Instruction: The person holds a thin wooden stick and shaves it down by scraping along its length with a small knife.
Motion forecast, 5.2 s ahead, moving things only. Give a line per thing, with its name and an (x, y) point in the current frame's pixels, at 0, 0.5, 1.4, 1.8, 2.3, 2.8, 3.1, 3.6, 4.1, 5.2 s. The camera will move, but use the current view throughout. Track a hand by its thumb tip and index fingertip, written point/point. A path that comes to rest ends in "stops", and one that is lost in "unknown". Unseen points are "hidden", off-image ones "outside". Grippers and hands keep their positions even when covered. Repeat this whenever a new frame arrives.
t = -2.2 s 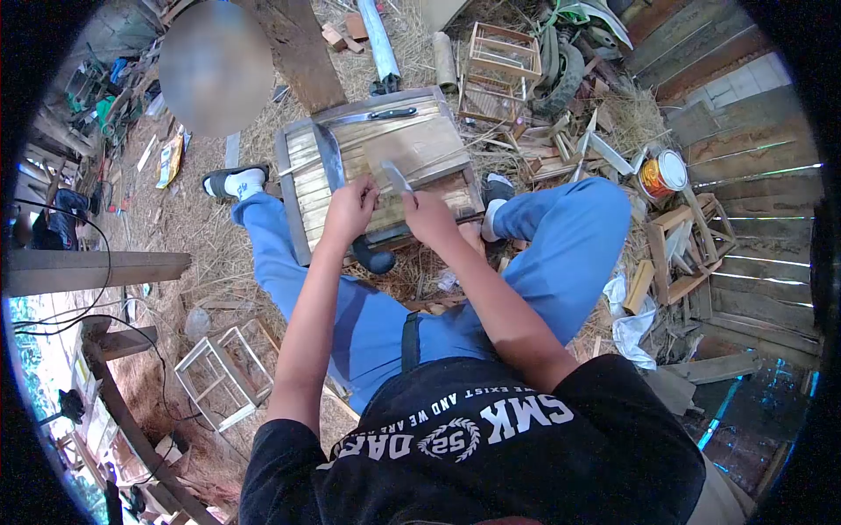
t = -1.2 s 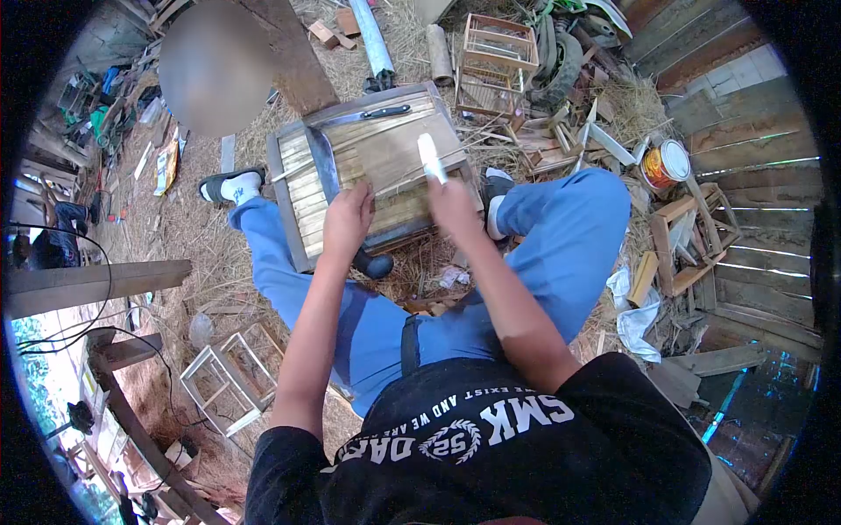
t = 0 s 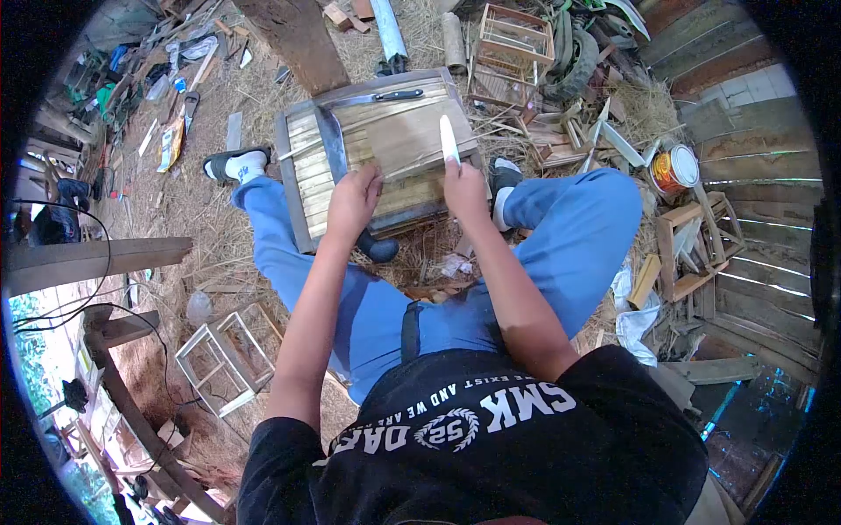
small knife with pointed blade: (449, 147) (403, 161) (436, 147) (471, 138) (466, 137) (465, 139) (448, 147) (421, 154) (419, 151) (446, 141)
right hand: (448, 156)/(448, 175) (405, 174)/(409, 192) (438, 160)/(440, 177) (469, 149)/(469, 168) (467, 150)/(465, 167) (463, 151)/(465, 169) (446, 160)/(447, 179) (421, 171)/(429, 186) (424, 164)/(429, 180) (447, 153)/(451, 170)

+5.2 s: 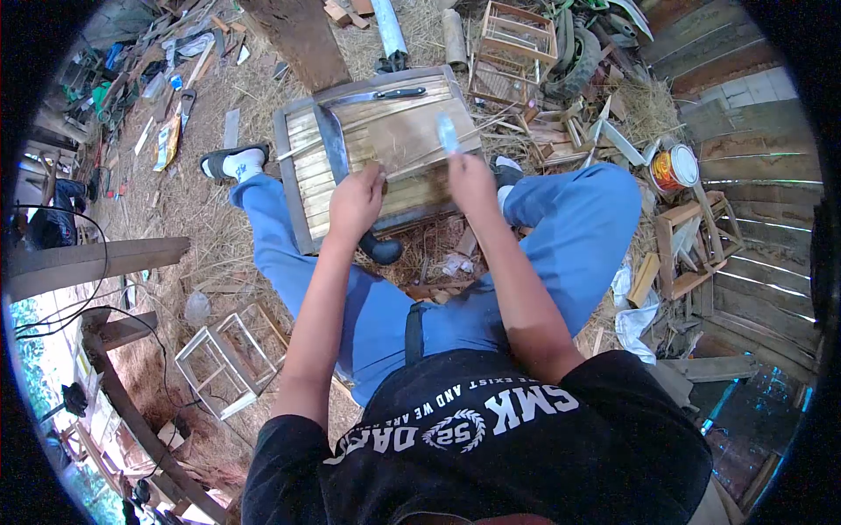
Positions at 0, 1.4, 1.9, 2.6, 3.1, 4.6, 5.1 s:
small knife with pointed blade: (449, 140) (459, 135) (424, 155) (481, 133) (425, 160) (434, 164) (461, 147)
thin wooden stick: (443, 147) (443, 146) (448, 144) (434, 151) (434, 152) (425, 165) (431, 163)
left hand: (381, 176)/(376, 176) (383, 177)/(378, 178) (384, 177)/(378, 177) (366, 181)/(361, 182) (365, 186)/(369, 179) (380, 175)/(382, 169) (382, 172)/(390, 163)
right hand: (451, 153)/(454, 169) (459, 147)/(463, 166) (433, 168)/(439, 183) (483, 145)/(483, 161) (433, 170)/(438, 182) (422, 193)/(438, 206) (450, 170)/(455, 183)

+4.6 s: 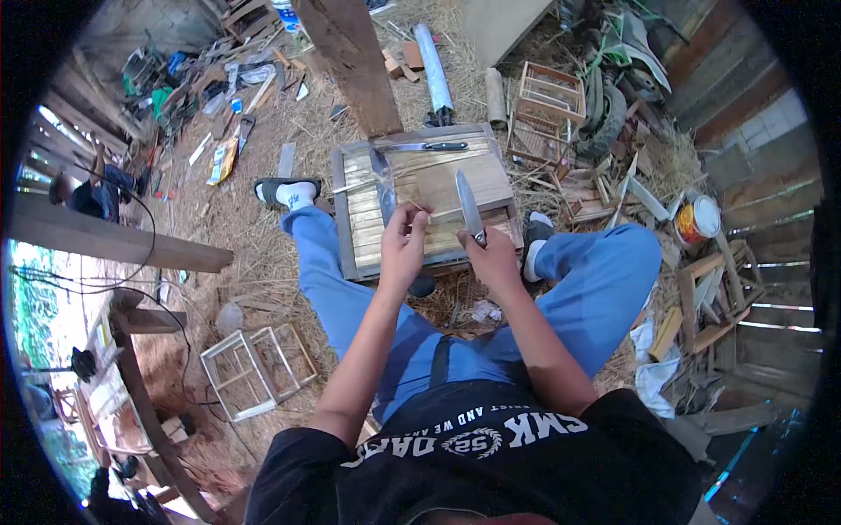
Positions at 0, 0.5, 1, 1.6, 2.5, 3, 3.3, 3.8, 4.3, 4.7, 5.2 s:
small knife with pointed blade: (470, 210) (494, 196) (493, 198) (452, 213) (458, 206) (453, 214) (495, 188) (507, 194) (472, 202) (478, 199) (471, 203)
thin wooden stick: (463, 209) (468, 208) (472, 208) (467, 195) (477, 190) stops
left hand: (425, 214)/(426, 210) (426, 212)/(433, 205) (438, 229)/(437, 227) (423, 221)/(418, 217) (428, 215)/(422, 213) stops
right hand: (459, 234)/(471, 247) (484, 215)/(487, 228) (501, 215)/(496, 221) (467, 229)/(478, 227) (469, 224)/(482, 231) (466, 225)/(480, 229) (494, 205)/(508, 217) (511, 208)/(518, 224) (477, 215)/(491, 230) (484, 213)/(496, 228) (478, 215)/(490, 230)

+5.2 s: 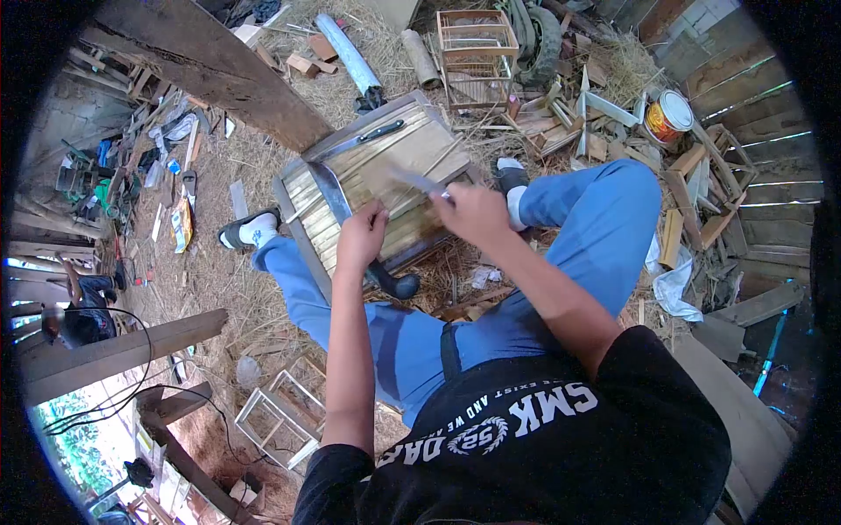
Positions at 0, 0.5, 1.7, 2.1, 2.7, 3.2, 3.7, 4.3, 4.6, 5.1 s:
small knife with pointed blade: (424, 185) (486, 153) (480, 139) (405, 203) (423, 185) (488, 155) (409, 202) (448, 170) (477, 151) (479, 150)
right hand: (435, 196)/(455, 205) (491, 162)/(506, 174) (492, 154)/(504, 168) (421, 215)/(439, 218) (442, 191)/(460, 202) (496, 160)/(507, 175) (422, 214)/(441, 218) (461, 180)/(479, 190) (487, 163)/(499, 178) (490, 161)/(504, 177)

